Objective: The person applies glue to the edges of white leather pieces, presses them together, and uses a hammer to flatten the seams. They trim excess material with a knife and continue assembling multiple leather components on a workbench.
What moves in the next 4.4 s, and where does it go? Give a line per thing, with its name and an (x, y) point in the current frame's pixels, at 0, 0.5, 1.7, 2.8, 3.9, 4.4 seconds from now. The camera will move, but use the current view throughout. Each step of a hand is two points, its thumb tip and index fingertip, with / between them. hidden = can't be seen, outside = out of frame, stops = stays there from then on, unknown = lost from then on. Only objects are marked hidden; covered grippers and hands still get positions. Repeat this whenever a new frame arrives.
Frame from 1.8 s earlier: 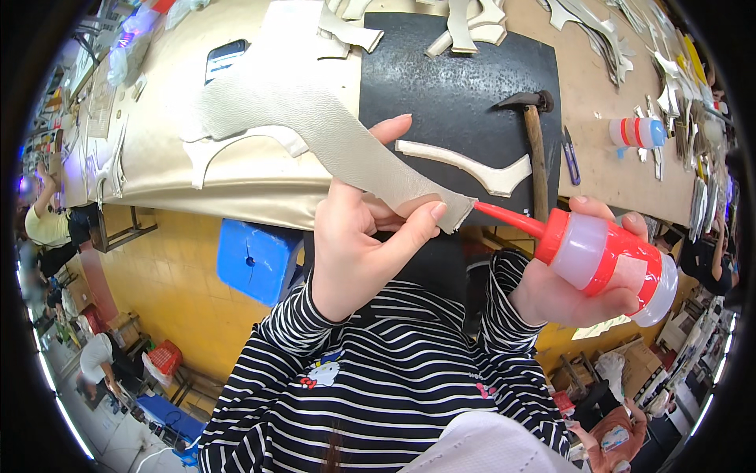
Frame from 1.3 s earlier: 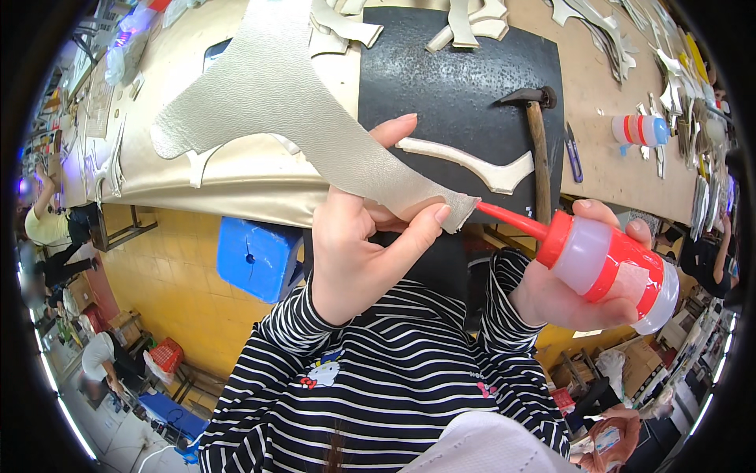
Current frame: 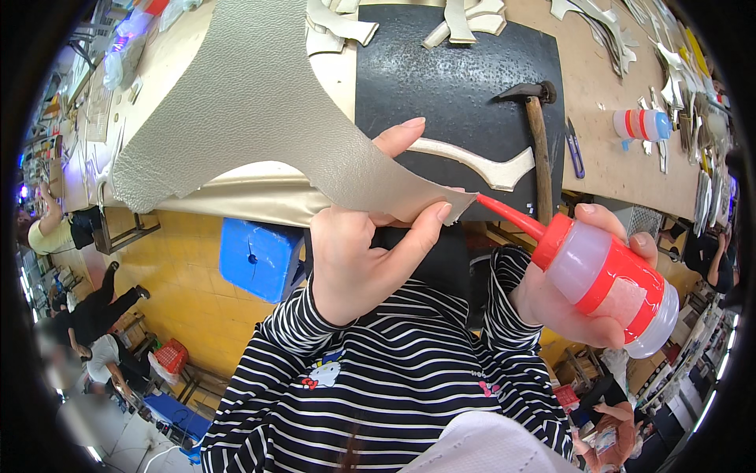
glue bottle with red nozzle: (602, 279) (592, 279) (578, 285) (598, 250) (574, 271) (576, 272)
wide Y-shaped white leather piece: (295, 121) (291, 119) (297, 121) (306, 109) (300, 112) (300, 111)
left hand: (440, 212)/(425, 162) (436, 207)/(420, 147) (432, 196)/(415, 157) (426, 193)/(381, 110) (422, 197)/(373, 115) (424, 191)/(372, 111)
right hand: (594, 364)/(654, 249) (586, 370)/(644, 237) (579, 393)/(609, 239) (628, 309)/(622, 200) (576, 367)/(605, 219) (572, 359)/(594, 216)

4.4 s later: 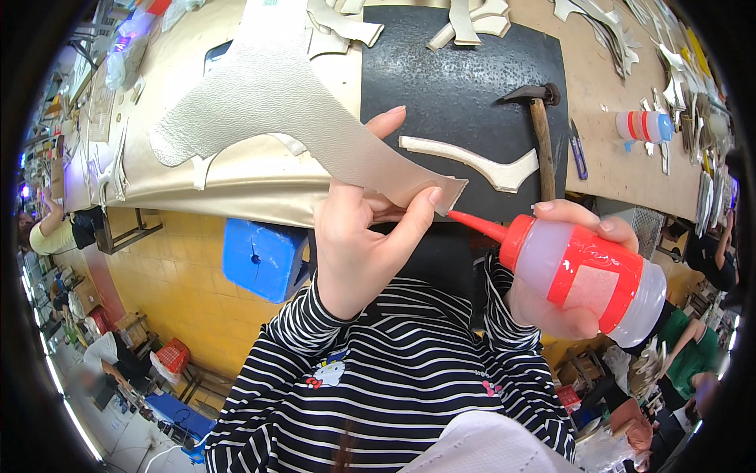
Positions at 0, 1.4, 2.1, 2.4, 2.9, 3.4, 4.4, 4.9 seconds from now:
glue bottle with red nozzle: (580, 273) (617, 255) (544, 87) (509, 69) (506, 69) (506, 70) (504, 83) (509, 67)
wide Y-shaped white leather piece: (307, 112) (343, 106) (329, 94) stops
narrow curved white leather piece: (472, 160) (492, 172) (472, 165) stops
left hand: (430, 192)/(378, 112) (485, 185)/(490, 167) (410, 130)/(421, 120) stops
right hand: (577, 359)/(598, 217) (650, 263)/(633, 229) (543, 60)/(548, 49) (491, 39)/(516, 31) (481, 45)/(517, 30) (479, 46)/(518, 31) (485, 58)/(514, 42) (495, 35)/(506, 42)

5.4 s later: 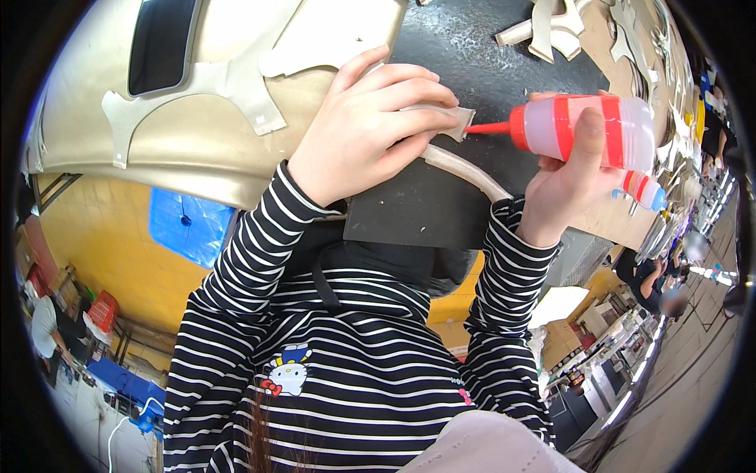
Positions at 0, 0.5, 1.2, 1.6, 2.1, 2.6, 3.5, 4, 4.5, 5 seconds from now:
glue bottle with red nozzle: (581, 130) (636, 265) (575, 262) (573, 262) (572, 265) (567, 267) (567, 274) (568, 273) (561, 276) (558, 281)
wide Y-shaped white leather piece: (349, 55) (365, 69) stops
narrow curved white leather piece: (470, 173) (497, 197) (478, 195) (481, 197) (485, 197) (488, 198) (493, 201) (494, 203) stops
right hand: (591, 104)/(592, 89) (668, 283)/(654, 229) (590, 253)/(592, 231) (581, 244)/(590, 232) (581, 251)/(588, 237) (574, 250)/(583, 237) (572, 262)/(590, 248) (572, 259)/(590, 246) (564, 264)/(584, 245) (560, 272)/(582, 249)

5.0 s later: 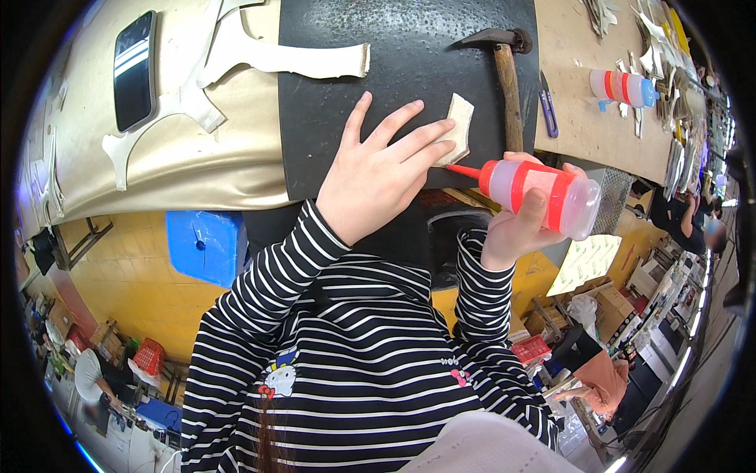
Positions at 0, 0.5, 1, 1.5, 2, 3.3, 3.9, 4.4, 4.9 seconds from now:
glue bottle with red nozzle: (537, 193) (536, 185) (552, 181) (603, 112) (605, 100) stops
wide Y-shaped white leather piece: (275, 58) (275, 58) (275, 58) (275, 58) (275, 58) (267, 48) (492, 193) (611, 256) (611, 253)
narrow curved white leather piece: (454, 142) (451, 143) (448, 144) (428, 155) (419, 148) (577, 241) (584, 247) stops
right hand: (538, 182)/(568, 160) (539, 170)/(557, 151) (569, 169)/(575, 149) (599, 103)/(580, 85) (591, 134)/(570, 119) (589, 236)/(588, 234) (596, 235)/(601, 217) (595, 236)/(594, 220) (602, 253)/(602, 246)

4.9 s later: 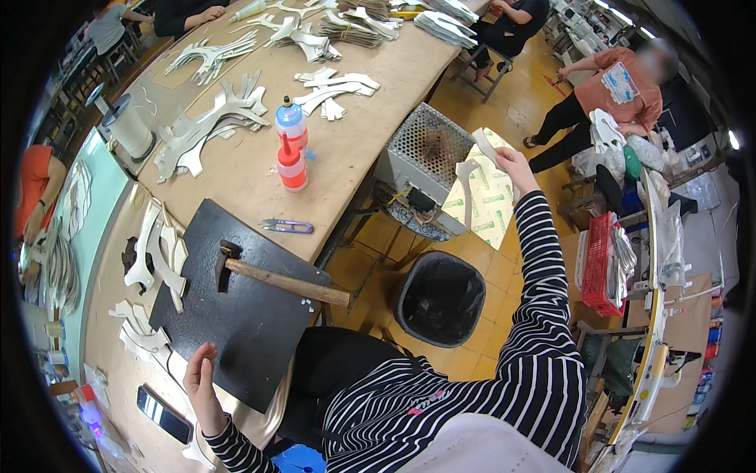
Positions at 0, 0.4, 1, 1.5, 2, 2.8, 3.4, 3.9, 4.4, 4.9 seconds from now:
wide Y-shaped white leather piece: (491, 150) (480, 159) (478, 177) stops
long branched white leather piece: (195, 443) (195, 443) (195, 443) (195, 443) (195, 443) (195, 387) (157, 419) (138, 344) (190, 115) (166, 142)
left hand: (204, 359)/(206, 344) (207, 369)/(208, 356) (207, 373)/(202, 354) (208, 385)/(210, 373) (195, 380)/(193, 369) (213, 394)/(184, 389) (160, 430)/(154, 423) (187, 400)/(156, 398) (233, 392)/(221, 383) outside
right hand: (494, 156)/(490, 151) (488, 164)/(488, 160) (474, 144)/(469, 135) (393, 199)/(360, 189) (211, 445)/outside unknown

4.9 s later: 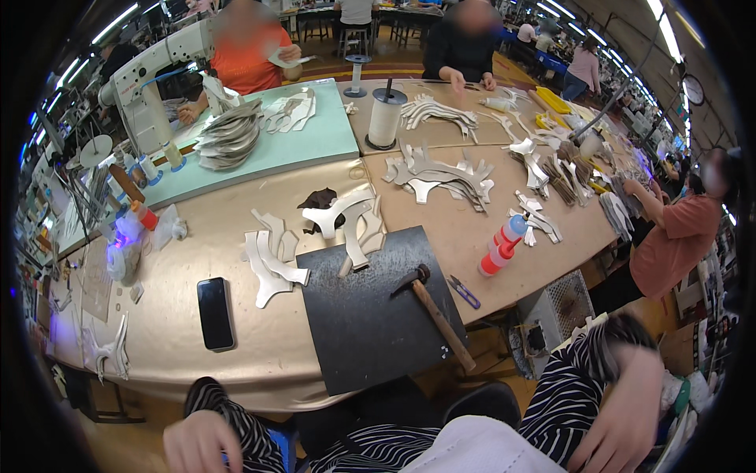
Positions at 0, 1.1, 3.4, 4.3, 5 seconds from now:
left hand: (208, 464)/outside (305, 382)/(307, 383) unknown
right hand: (587, 448)/(558, 468) (438, 349)/(439, 343) (373, 332)/(376, 333) stops

